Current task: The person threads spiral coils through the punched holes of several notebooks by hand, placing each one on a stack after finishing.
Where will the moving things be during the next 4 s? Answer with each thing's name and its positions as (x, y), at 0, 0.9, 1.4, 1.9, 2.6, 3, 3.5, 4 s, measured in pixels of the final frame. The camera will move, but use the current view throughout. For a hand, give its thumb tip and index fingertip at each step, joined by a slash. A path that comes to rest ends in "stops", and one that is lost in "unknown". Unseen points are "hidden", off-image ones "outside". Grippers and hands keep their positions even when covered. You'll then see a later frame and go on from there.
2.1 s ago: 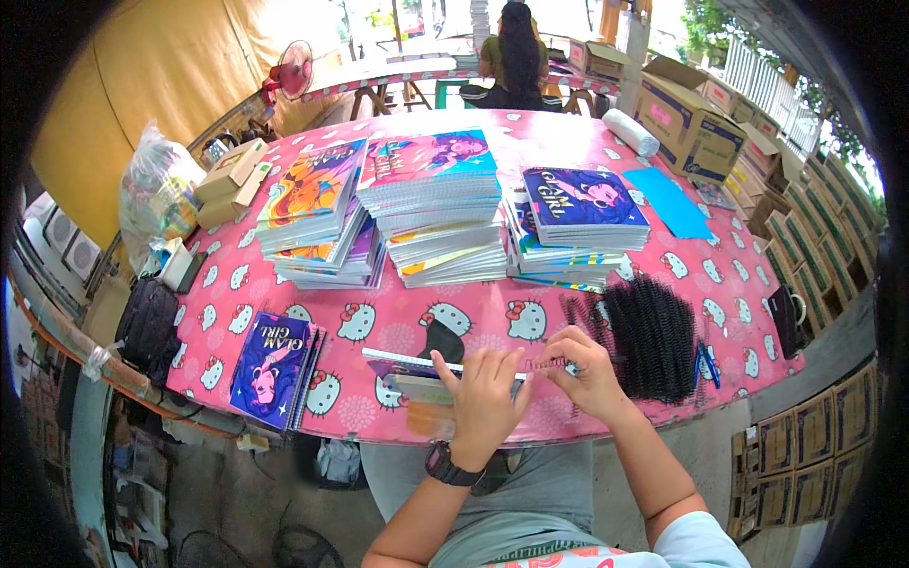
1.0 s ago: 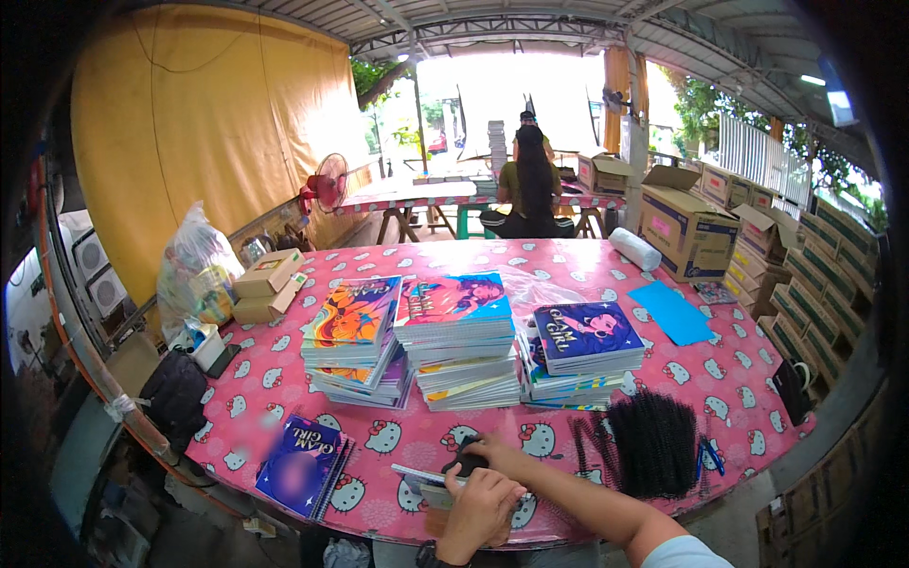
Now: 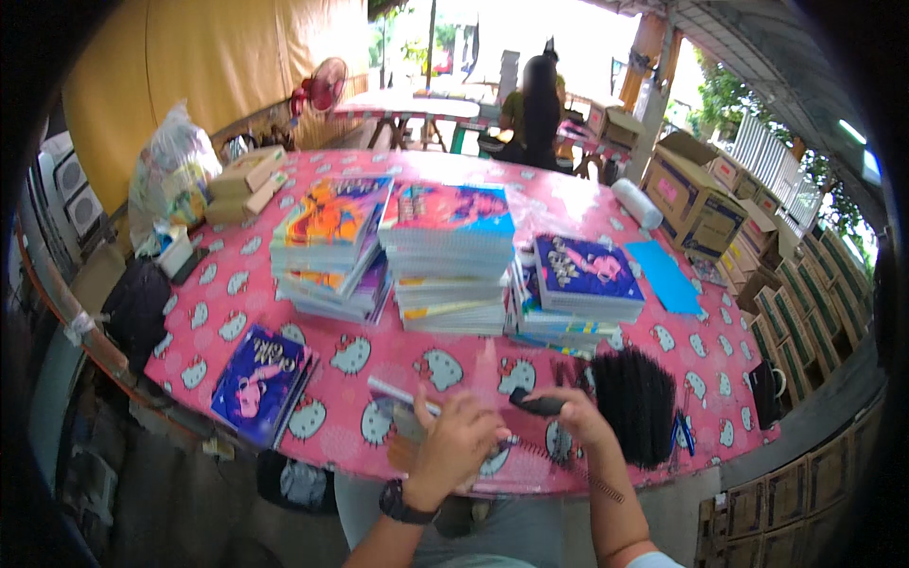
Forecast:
purple Glam Girl notebook: (412, 412) (442, 424) (453, 418) (455, 421) (453, 420) (456, 427) (464, 434) (458, 428)
black curved hand tool: (537, 403) (480, 404) (464, 393) (450, 391) (432, 387) hidden hidden hidden
black spiral coil: (561, 464) (533, 439) (509, 425) (486, 415) (470, 409) (467, 409) (469, 418) (468, 410)
left hand: (505, 442)/(498, 419) (473, 430)/(439, 375) (404, 396)/(382, 365) (398, 396)/(383, 368) (397, 398)/(386, 373) (455, 410)/(449, 383) (464, 424)/(452, 403) (449, 408)/(444, 391)
right hand: (565, 410)/(530, 399) (496, 409)/(487, 399) (473, 401)/(473, 385) (465, 390)/(457, 377) (438, 398)/(437, 378) (462, 429)/(469, 395) (464, 430)/(475, 410) (474, 430)/(483, 378)

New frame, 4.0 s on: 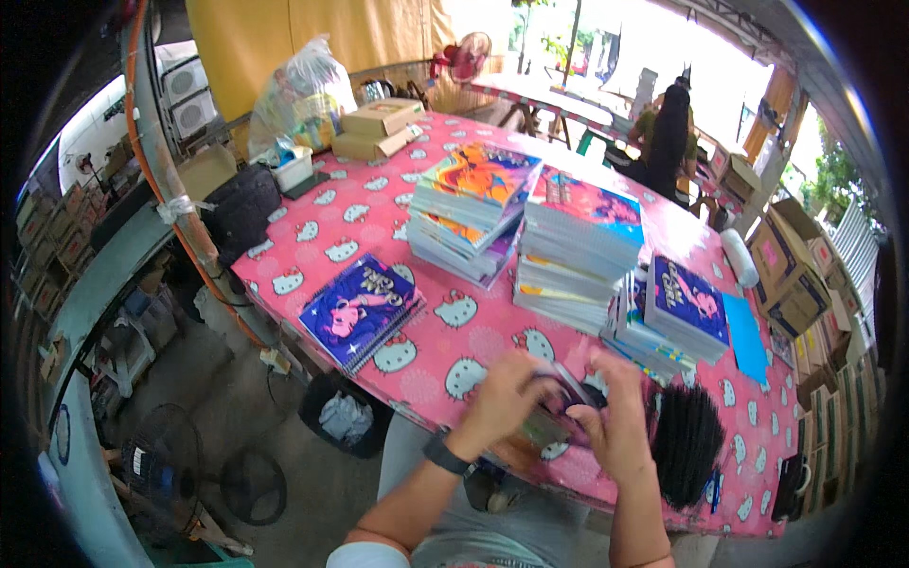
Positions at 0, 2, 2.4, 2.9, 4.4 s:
purple Glam Girl notebook: (564, 395) (359, 304) stops
purple Glam Girl notebook: (690, 300) (536, 380) (529, 377) (521, 388) (504, 385)
black spiral coil: (571, 383) (385, 324) stops
left hand: (546, 381)/(548, 363) (488, 394)/(489, 371) (477, 378)/(477, 355) (486, 377)/(477, 352) (471, 332)/(473, 328)
right hand: (568, 404)/(592, 359) (567, 407)/(570, 398) (566, 412)/(568, 400) (560, 425)/(567, 410) (610, 416)/(630, 410)

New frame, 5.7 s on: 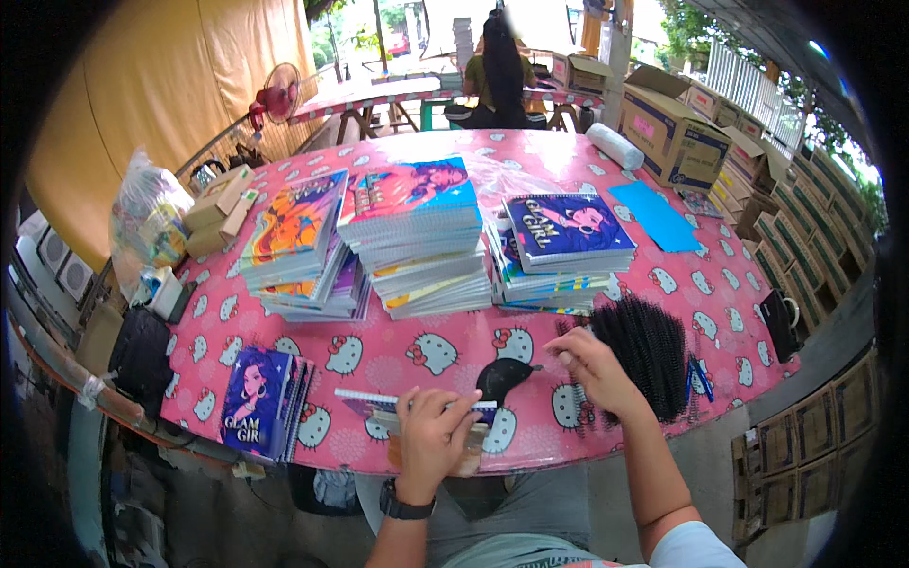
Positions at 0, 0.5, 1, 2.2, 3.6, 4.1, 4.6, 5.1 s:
purple Glam Girl notebook: (402, 408) (414, 401) (415, 398) (425, 399) (452, 402) (449, 404) (454, 403) (463, 402)
black curved hand tool: (504, 376) (504, 376) (504, 376) (519, 362) (516, 380) (505, 375) (481, 370) (463, 366)
black spiral coil: (579, 383) (549, 391) (550, 405) (565, 422) (549, 411) (538, 407) (510, 402) (499, 393)
left hand: (476, 415)/(477, 395) (492, 411)/(493, 395) (495, 416)/(499, 402) (524, 420)/(514, 407) (497, 414)/(479, 397) (499, 418)/(464, 367) (436, 397)/(366, 366) (408, 389)/(385, 364)
right hand: (564, 359)/(553, 345) (528, 403)/(523, 388) (527, 421)/(522, 406) (528, 379)/(527, 354) (531, 377)/(514, 382) (512, 374)/(508, 369) (501, 372)/(485, 365) (471, 375)/(468, 358)

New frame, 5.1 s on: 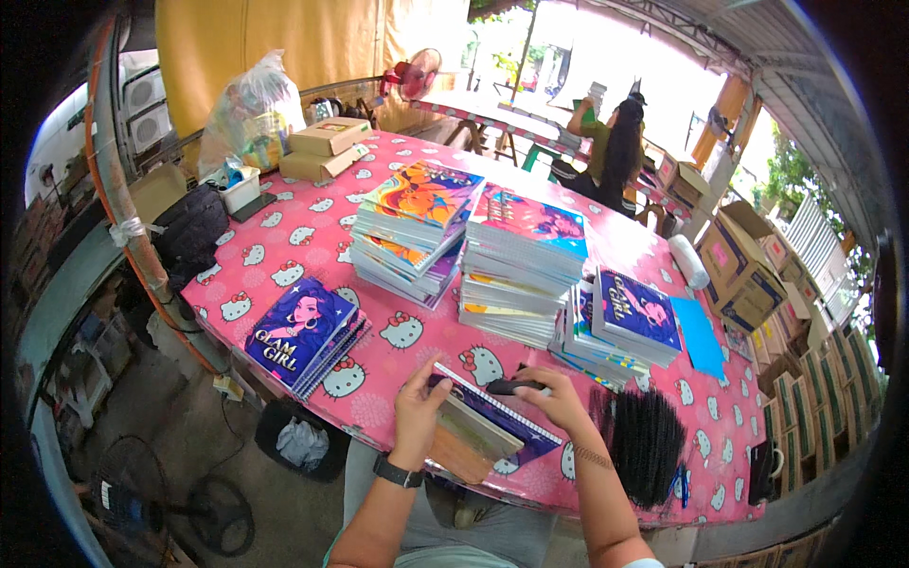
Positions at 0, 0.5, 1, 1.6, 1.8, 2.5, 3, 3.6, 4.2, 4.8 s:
purple Glam Girl notebook: (496, 416) (494, 418) (495, 418) (518, 415) (521, 426) (504, 414) (230, 323) (300, 332) stops
purple Glam Girl notebook: (636, 310) (636, 310) (636, 310) (636, 310) (636, 310) (636, 310) (636, 310) (636, 310) (654, 320) (530, 382)
black curved hand tool: (508, 386) (498, 377) (489, 368) (534, 386) stops
black spiral coil: (528, 422) (516, 415) (511, 414) (519, 402) (520, 413) (509, 391) (222, 257) (275, 306) (336, 355) (336, 355)
left hand: (454, 385)/(441, 356) (451, 382)/(441, 355) (448, 381)/(442, 356) (505, 408)/(504, 392) (505, 416)/(502, 399) (464, 374)/(457, 372) (289, 245)/(281, 253) (353, 341)/(324, 301) (527, 393)/(533, 369) (452, 402)/(468, 370)
right hand: (516, 395)/(512, 382) (513, 379)/(502, 372) (504, 374)/(489, 368) (518, 415)/(527, 393) (510, 422)/(525, 406) (543, 415)/(566, 360) (585, 435)/(585, 426) (615, 350)/(624, 329) (634, 337)/(639, 328) (573, 408)/(603, 390)

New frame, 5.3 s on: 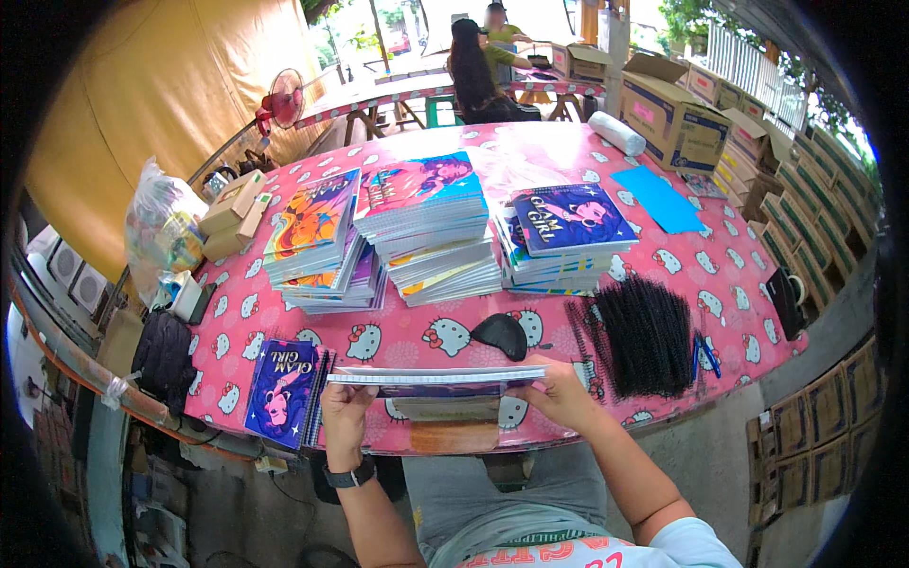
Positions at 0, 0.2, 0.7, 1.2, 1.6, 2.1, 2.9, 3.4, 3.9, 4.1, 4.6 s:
purple Glam Girl notebook: (436, 379) (428, 382) (441, 388) (454, 389) (446, 391) (446, 391) (436, 380) (430, 379) (429, 380) (429, 380) (422, 385)
black spiral coil: hidden hidden hidden (591, 328) (596, 322) (597, 329) (562, 375) (556, 387) (549, 396) (552, 400) (572, 408)
left hand: (374, 387)/(369, 373) (381, 400)/(373, 375) (388, 372)/(388, 373) (397, 365)/(399, 357) (379, 362)/(371, 341) (537, 408)/(502, 355) (532, 393)/(523, 365) (515, 402)/(517, 390) (512, 408)/(513, 399) (514, 404)/(514, 393) (532, 401)/(527, 388)
right hand: (513, 394)/(511, 380) (503, 396)/(502, 372) (536, 341)/(538, 325) (580, 326)/(588, 321) (593, 300)/(603, 289) (592, 312)/(603, 298) (549, 381)/(544, 375) (543, 382)/(538, 383) (541, 393)/(531, 389) (544, 401)/(532, 392) (528, 345)/(520, 327)

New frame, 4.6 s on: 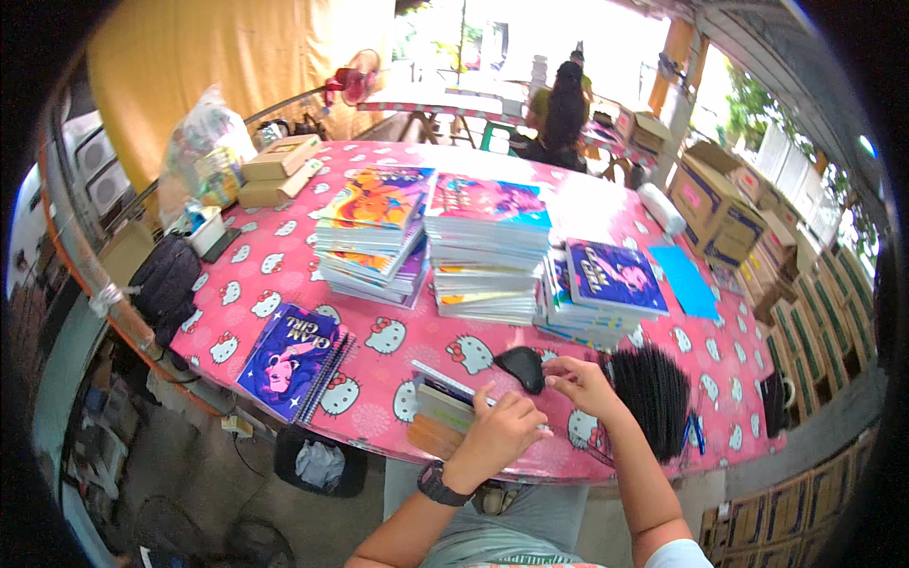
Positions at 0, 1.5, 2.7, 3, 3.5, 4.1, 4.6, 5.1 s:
purple Glam Girl notebook: (457, 393) (456, 390) (479, 403) (479, 407) (466, 403) (480, 406) stops
black curved hand tool: (521, 366) (551, 401) (534, 387) (520, 388) (507, 385) (505, 376) (496, 371) (466, 367)
black spiral coil: (579, 449) (567, 435) (560, 426) (543, 428) (523, 420) (518, 415) (513, 407) (497, 399)
left hand: (544, 435)/(544, 421) (536, 416)/(526, 407) (507, 420)/(489, 368) (503, 420)/(486, 361) (447, 390)/(401, 349) (438, 379)/(418, 351) (437, 375)/(423, 349) (432, 374)/(424, 351)
right hand: (548, 383)/(544, 365) (583, 398)/(544, 392) (536, 397)/(528, 389) (525, 394)/(515, 386) (514, 392)/(501, 379) (520, 375)/(500, 373) (508, 370)/(489, 370) (481, 372)/(472, 363)

